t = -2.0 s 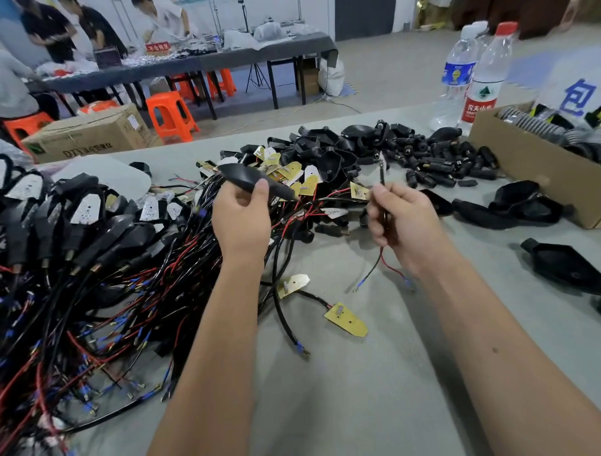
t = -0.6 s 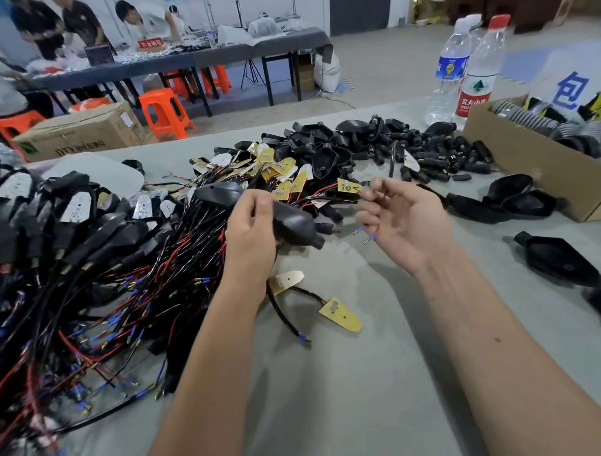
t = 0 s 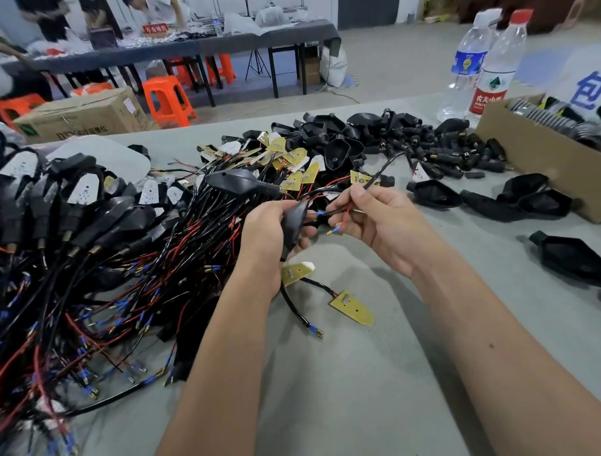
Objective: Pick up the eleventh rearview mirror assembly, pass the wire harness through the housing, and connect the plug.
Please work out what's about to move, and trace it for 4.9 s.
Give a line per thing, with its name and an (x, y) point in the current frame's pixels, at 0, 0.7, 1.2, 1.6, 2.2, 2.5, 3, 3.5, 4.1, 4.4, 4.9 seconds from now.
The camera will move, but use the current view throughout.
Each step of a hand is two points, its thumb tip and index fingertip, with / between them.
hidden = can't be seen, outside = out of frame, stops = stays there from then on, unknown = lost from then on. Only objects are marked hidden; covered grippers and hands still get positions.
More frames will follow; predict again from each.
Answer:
black plastic mirror housing: (293, 226) (299, 225) (311, 224) (317, 229) (317, 218) (321, 216) (341, 214) (383, 195) (362, 204) (344, 214) (330, 217)
wire harness with white and yellow LED board: (374, 179) (373, 182) (369, 181) (360, 182) (346, 188) (348, 192) (351, 198) (331, 202) (295, 212) (296, 227) (315, 208)
left hand: (293, 207)/(308, 213) (290, 195)/(309, 219) (294, 200)/(321, 212) (302, 221)/(324, 206) (307, 212)/(314, 214) (313, 237)/(311, 215) (318, 220)/(322, 224) (266, 226)/(272, 233) (193, 221)/(200, 229) (232, 207)/(225, 207) (316, 232)/(302, 228)
right hand: (351, 188)/(340, 205) (337, 204)/(339, 204) (326, 221)/(331, 216) (321, 225)/(324, 222) (315, 228)/(329, 231) (319, 218)/(334, 226) (347, 182)/(340, 196) (393, 180)/(379, 185) (378, 177)/(375, 190) (359, 177)/(356, 196) (341, 187)/(341, 195)

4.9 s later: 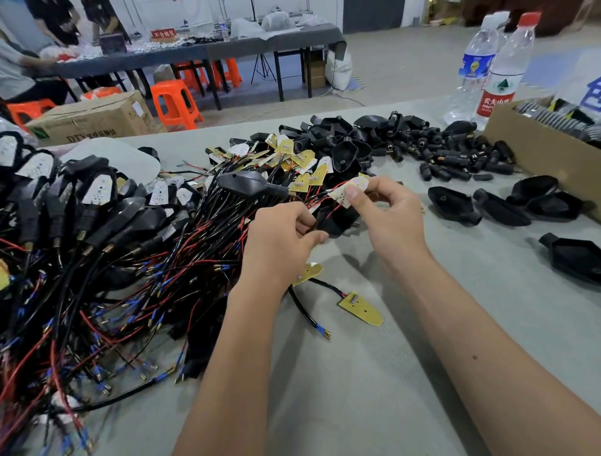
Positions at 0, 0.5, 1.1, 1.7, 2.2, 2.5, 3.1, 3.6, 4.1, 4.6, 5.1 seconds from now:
black plastic mirror housing: (339, 218) (333, 215) (330, 224) (325, 218) (327, 225) (324, 232) (323, 226) (329, 242) (353, 251) (372, 252) (338, 244)
wire harness with white and yellow LED board: (324, 209) (324, 211) (318, 214) (308, 211) (307, 217) (307, 224) (307, 222) (308, 236) (318, 249) (311, 251) (278, 247)
left hand: (325, 232)/(311, 229) (319, 228)/(310, 221) (310, 233)/(302, 222) (287, 212)/(293, 221) (281, 218)/(286, 236) (313, 242)/(310, 221) (307, 235)/(303, 220) (311, 253)/(311, 239) (322, 258)/(325, 244) (283, 266)/(276, 257) (235, 247)/(232, 247)
right hand: (349, 189)/(350, 196) (351, 195)/(351, 191) (348, 199)/(350, 195) (352, 188)/(351, 196) (340, 212)/(345, 189) (332, 214)/(339, 194) (338, 213)/(340, 198) (337, 221)/(341, 221) (346, 249)/(347, 239) (357, 254)/(366, 241) (293, 257)/(292, 241)

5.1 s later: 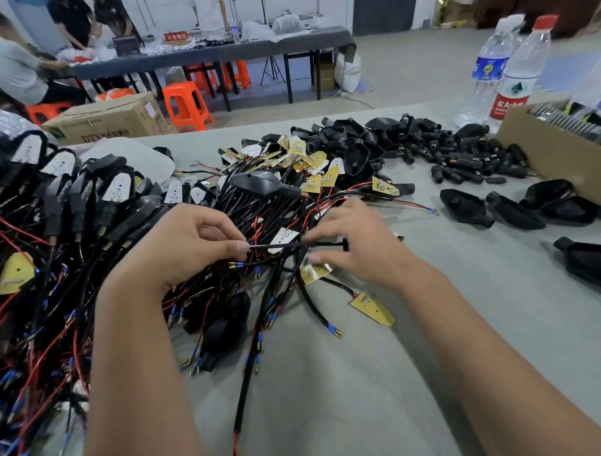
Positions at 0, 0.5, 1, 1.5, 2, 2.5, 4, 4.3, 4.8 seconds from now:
black plastic mirror housing: (349, 244) (351, 241) (376, 232) (412, 232) (442, 227) (454, 221) (448, 225) (454, 226) (448, 230)
wire harness with white and yellow LED board: (291, 245) (284, 240) (299, 243) (338, 227) (369, 237) (360, 252) (352, 242) (357, 237) (355, 249)
black cylindrical plug stem: hidden hidden hidden hidden (431, 180) (377, 185) (357, 197) (370, 188) (353, 200)
left hand: (249, 245)/(247, 245) (219, 197)/(224, 220) (225, 229)/(222, 238) (278, 192)/(277, 186) (316, 184)/(323, 189) (320, 208)/(325, 206) (327, 208)/(319, 203) (336, 222)/(333, 221) (340, 226)/(333, 225)
right hand: (305, 256)/(304, 240) (315, 246)/(314, 242) (342, 238)/(348, 238) (429, 191)/(422, 178) (428, 185)/(436, 181) (379, 191)/(364, 175) (355, 202)/(359, 187) (369, 189)/(375, 176) (348, 204)/(352, 192)

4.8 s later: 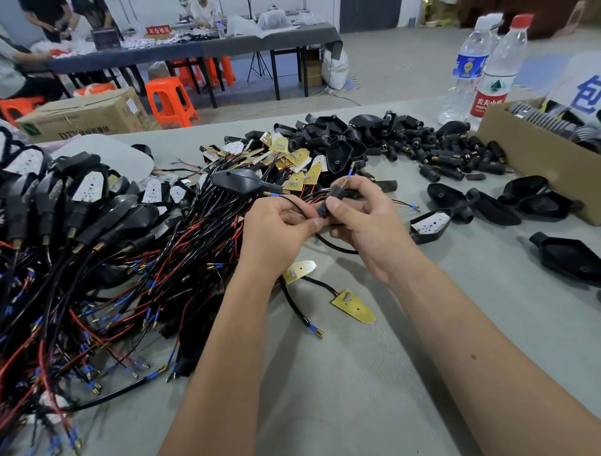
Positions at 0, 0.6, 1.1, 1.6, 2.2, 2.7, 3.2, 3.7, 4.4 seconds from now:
black plastic mirror housing: (430, 227) (435, 235) (438, 235) (439, 235) (438, 236) (437, 235) (442, 235) (450, 235) (455, 236)
wire harness with white and yellow LED board: (336, 247) (343, 239) (337, 241) (336, 240) (331, 243) (335, 251) (342, 242) (345, 246) (349, 240)
black cylindrical plug stem: (333, 198) (357, 191) (350, 194) (349, 195) (342, 198) (337, 199) (349, 192) (342, 196) (344, 194)
left hand: (321, 224)/(314, 224) (292, 182)/(298, 179) (318, 207)/(320, 212) (310, 218)/(315, 223) (306, 218)/(310, 223) (313, 214)/(318, 216) (312, 209)/(313, 208) (319, 219)/(322, 220) (322, 220)/(323, 222)
right hand: (328, 202)/(333, 190) (352, 189)/(359, 179) (345, 192)/(353, 183) (344, 191)/(350, 186) (340, 194)/(343, 190) (331, 199)/(335, 191) (346, 189)/(351, 179) (337, 194)/(341, 185) (339, 194)/(341, 182)

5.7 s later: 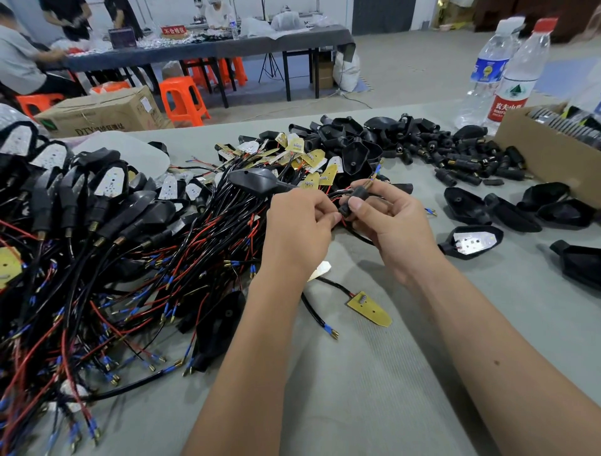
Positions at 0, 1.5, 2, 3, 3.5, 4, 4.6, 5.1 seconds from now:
black plastic mirror housing: (471, 243) (483, 241) (484, 240) (464, 236) (457, 239) (453, 238) (434, 247) hidden
wire harness with white and yellow LED board: (362, 239) (413, 252) (419, 249) (360, 229) (356, 226) (355, 233) (313, 220) (301, 219)
black cylindrical plug stem: (355, 199) (321, 221) (323, 219) (294, 211) (315, 214) (316, 216) (331, 225) (336, 232)
left hand: (335, 214)/(334, 220) (309, 203)/(312, 207) (305, 194)/(311, 199) (276, 199)/(276, 199) (298, 205)/(294, 206) (300, 207)/(304, 210) (247, 186)/(259, 191) (220, 186)/(231, 190)
right hand: (349, 204)/(350, 190) (316, 231)/(313, 208) (319, 230)/(310, 212) (330, 229)/(324, 234) (338, 224)/(330, 222) (334, 231)/(340, 219) (331, 233)/(338, 226) (334, 244)/(336, 233)

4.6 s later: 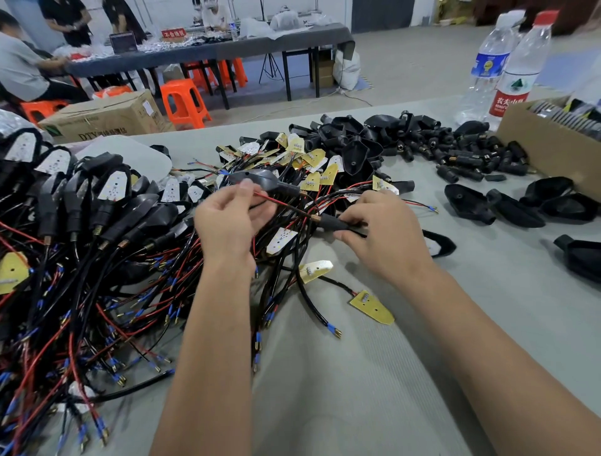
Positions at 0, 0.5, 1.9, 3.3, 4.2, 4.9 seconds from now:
black plastic mirror housing: (436, 244) hidden (372, 240) (363, 230) (373, 215) (370, 210)
wire harness with white and yellow LED board: (315, 219) (302, 218) (281, 234) (261, 236) (297, 231) (286, 225)
black cylindrical plug stem: (332, 224) (338, 231) (325, 237) (325, 231) (319, 227) (318, 219)
left hand: (248, 187)/(260, 192) (221, 188)/(233, 191) (194, 190)/(169, 181) (340, 243)/(339, 228) (319, 238)/(320, 222) (313, 234)/(313, 216)
right hand: (332, 232)/(339, 225) (336, 243)/(337, 232) (360, 232)/(370, 226) (359, 222)/(375, 228) (375, 194)/(381, 208) (374, 191)/(376, 195)

